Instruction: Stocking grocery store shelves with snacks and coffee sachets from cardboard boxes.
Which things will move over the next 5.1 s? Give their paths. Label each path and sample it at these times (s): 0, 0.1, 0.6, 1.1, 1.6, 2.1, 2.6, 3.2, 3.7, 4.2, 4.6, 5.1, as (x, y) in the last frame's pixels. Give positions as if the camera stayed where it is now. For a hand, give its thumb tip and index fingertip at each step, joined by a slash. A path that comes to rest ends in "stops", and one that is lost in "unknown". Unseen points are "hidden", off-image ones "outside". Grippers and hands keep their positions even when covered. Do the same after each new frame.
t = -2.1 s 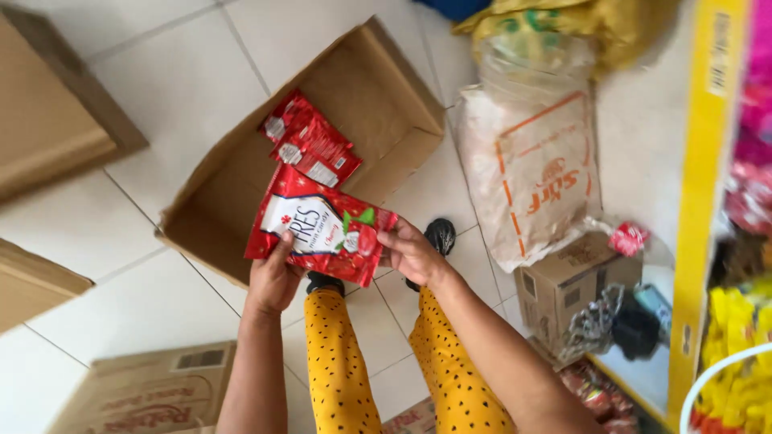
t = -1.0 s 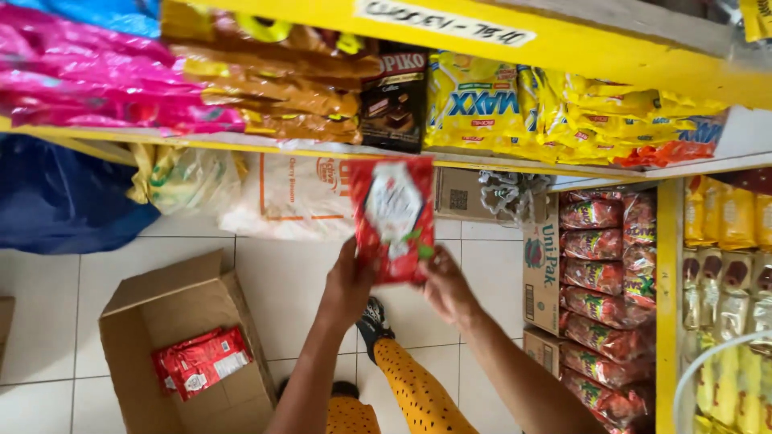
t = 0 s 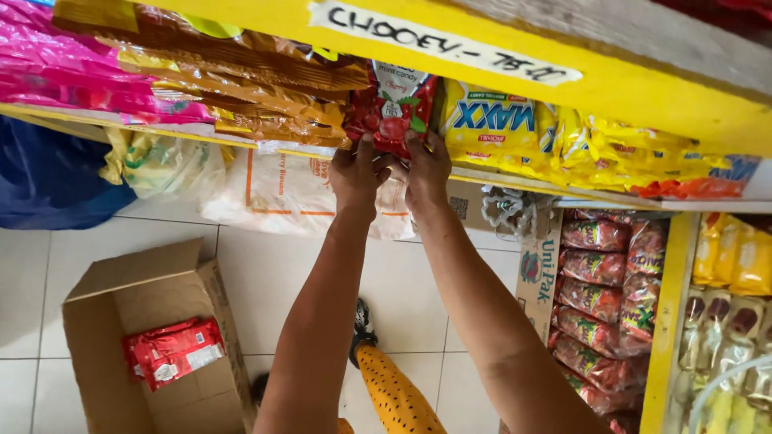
red Fres candy bag: (393, 106) (393, 108) (410, 95) (396, 98) (396, 98) (396, 98) (396, 98) (396, 98) (396, 98) (396, 98) hidden hidden
red Fres candy bag: (181, 353) (181, 353) (181, 353) (181, 353) (181, 353) (169, 344) (182, 327) (216, 340) (309, 289) (430, 133) (397, 92) (406, 97)
left hand: (369, 135)/(369, 137) (368, 134)/(371, 136) (364, 177)/(368, 166) (305, 385)/(303, 378) (211, 409)/(210, 406) (167, 370)/(162, 370) (158, 379)/(163, 373) (188, 390)/(199, 375) (266, 340)/(268, 324) (377, 193)/(363, 178) (387, 141)/(340, 119) (342, 236)/(339, 224)
right hand: (412, 132)/(415, 125) (414, 134)/(418, 125) (419, 139)/(430, 128) (321, 296)/(317, 291) (218, 377)/(212, 365) (207, 370)/(180, 342) (193, 348)/(193, 332) (206, 371)/(207, 356) (335, 279)/(332, 269) (461, 129)/(460, 122) (440, 42)/(452, 27) (444, 128)/(461, 109)

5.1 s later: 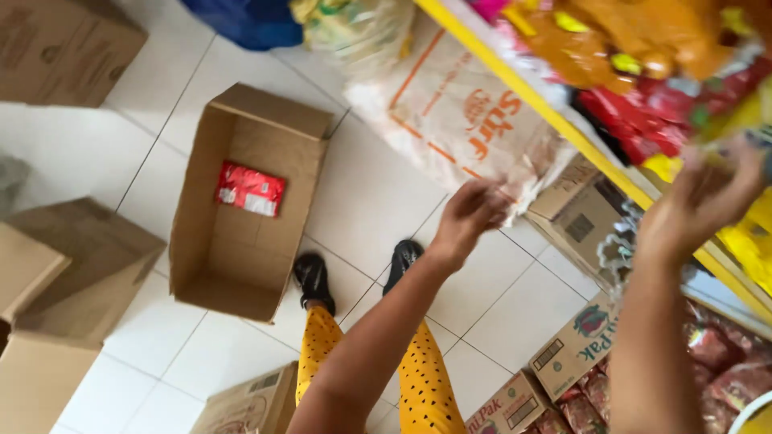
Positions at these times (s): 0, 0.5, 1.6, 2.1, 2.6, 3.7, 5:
red Fres candy bag: (250, 189) (250, 189) (255, 184) (265, 199) (293, 268) (331, 339) (606, 128)
left hand: (494, 203)/(496, 189) (334, 306)/(334, 298) (261, 226)/(256, 221) (252, 227)/(257, 224) (269, 290)/(276, 289) (271, 433)/(279, 388) unknown
right hand: (690, 160)/(724, 151) (376, 307)/(375, 295) (266, 219)/(246, 186) (280, 215)/(278, 209) (295, 298)/(301, 287) outside/(358, 400) (651, 120)/(638, 110)

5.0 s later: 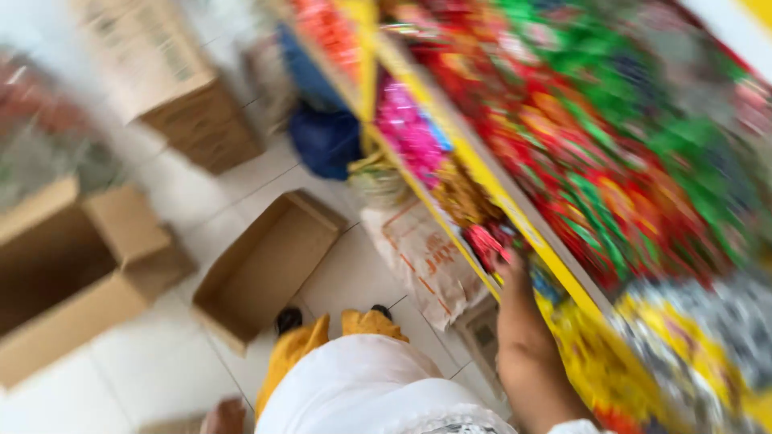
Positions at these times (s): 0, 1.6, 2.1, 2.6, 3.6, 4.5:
red Fres candy bag: (489, 245) hidden (502, 226) stops
right hand: (505, 242)/(500, 237) (291, 363)/(289, 356) (322, 361)/(310, 364) (395, 316)/(388, 317) (281, 424)/(271, 416) (289, 365)/(287, 358)

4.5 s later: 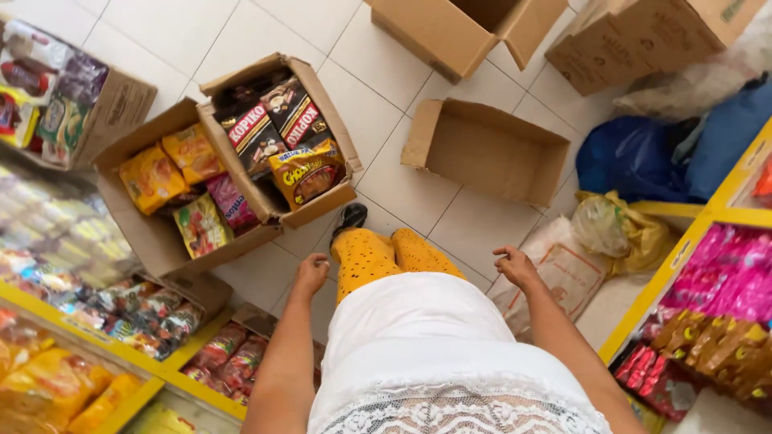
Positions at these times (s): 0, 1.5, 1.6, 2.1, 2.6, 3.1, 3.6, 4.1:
cardboard box of Kopiko bags: (280, 139) (280, 139) (280, 139) (290, 148) (283, 143) (284, 145) (313, 153) (309, 139)
left hand: (327, 261)/(324, 255) (267, 242)/(267, 237) (267, 254)/(266, 250) (282, 227)/(262, 216) (275, 208)/(248, 196) (278, 209)/(260, 201) (290, 215)/(280, 210) (292, 215)/(279, 212)
right hand: (500, 261)/(495, 253) (369, 198)/(366, 196) (367, 206)/(364, 203) (338, 217)/(334, 201) (333, 195)/(328, 191) (340, 200)/(337, 200) (345, 214)/(344, 208) (354, 206)/(349, 204)

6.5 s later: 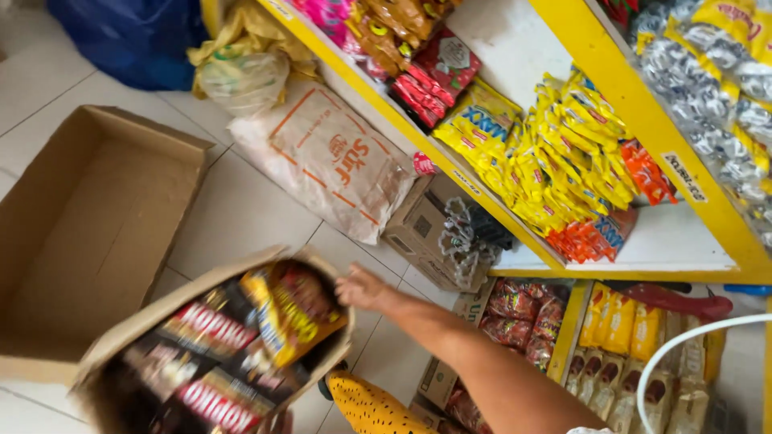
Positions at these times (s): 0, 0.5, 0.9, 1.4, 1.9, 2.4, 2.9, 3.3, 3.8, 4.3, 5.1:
cardboard box of Kopiko bags: (217, 356) (262, 270) (266, 277) (294, 264) stops
black Kopiko bag: (229, 392) (229, 392) (229, 392) (229, 392) (289, 321) (239, 375) (175, 387) (170, 378) (197, 335) (256, 308) (269, 311)
black Kopiko bag: (193, 338) (193, 338) (193, 338) (193, 338) (193, 338) (193, 338) (266, 261) (264, 283) (291, 299) (263, 307) (273, 310)
right hand: (347, 274)/(340, 277) (368, 245)/(368, 247) (368, 275)/(366, 273) (335, 299)/(335, 289) (313, 316)/(335, 298) (283, 339)/(291, 329) (269, 262)/(306, 229) (298, 264)/(305, 261) (307, 270)/(302, 262) (298, 271)/(295, 267) (282, 278)/(290, 263)

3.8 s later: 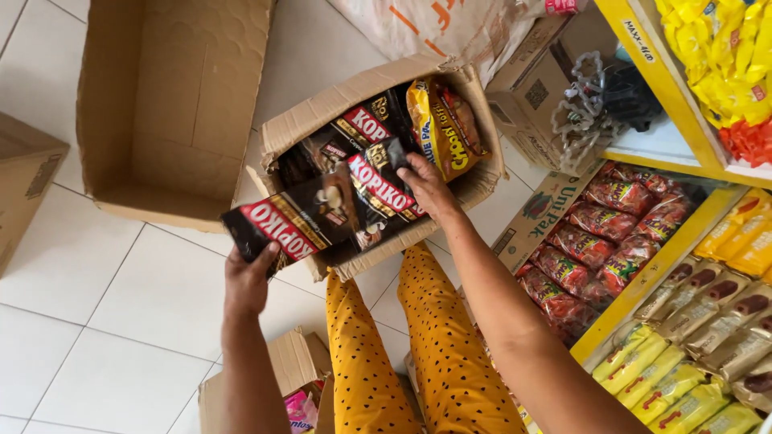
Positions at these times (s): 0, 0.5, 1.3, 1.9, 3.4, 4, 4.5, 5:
black Kopiko bag: (293, 221) (348, 202) (381, 199) (383, 217) outside outside outside (668, 407)
black Kopiko bag: (376, 187) (353, 197) (378, 195) (377, 209) outside outside (467, 377) (588, 308)
left hand: (276, 245)/(271, 233) (325, 184)/(323, 161) (369, 161)/(360, 133) (364, 235)/(331, 186) outside/(345, 420) outside/(282, 397) (401, 384)/(408, 334) (484, 343)/(504, 301)
right hand: (400, 170)/(395, 160) (392, 171)/(387, 164) (376, 184)/(383, 161) (388, 191)/(388, 174) outside/(382, 393) (343, 406)/(329, 356) (451, 345)/(444, 291) (537, 273)/(520, 223)

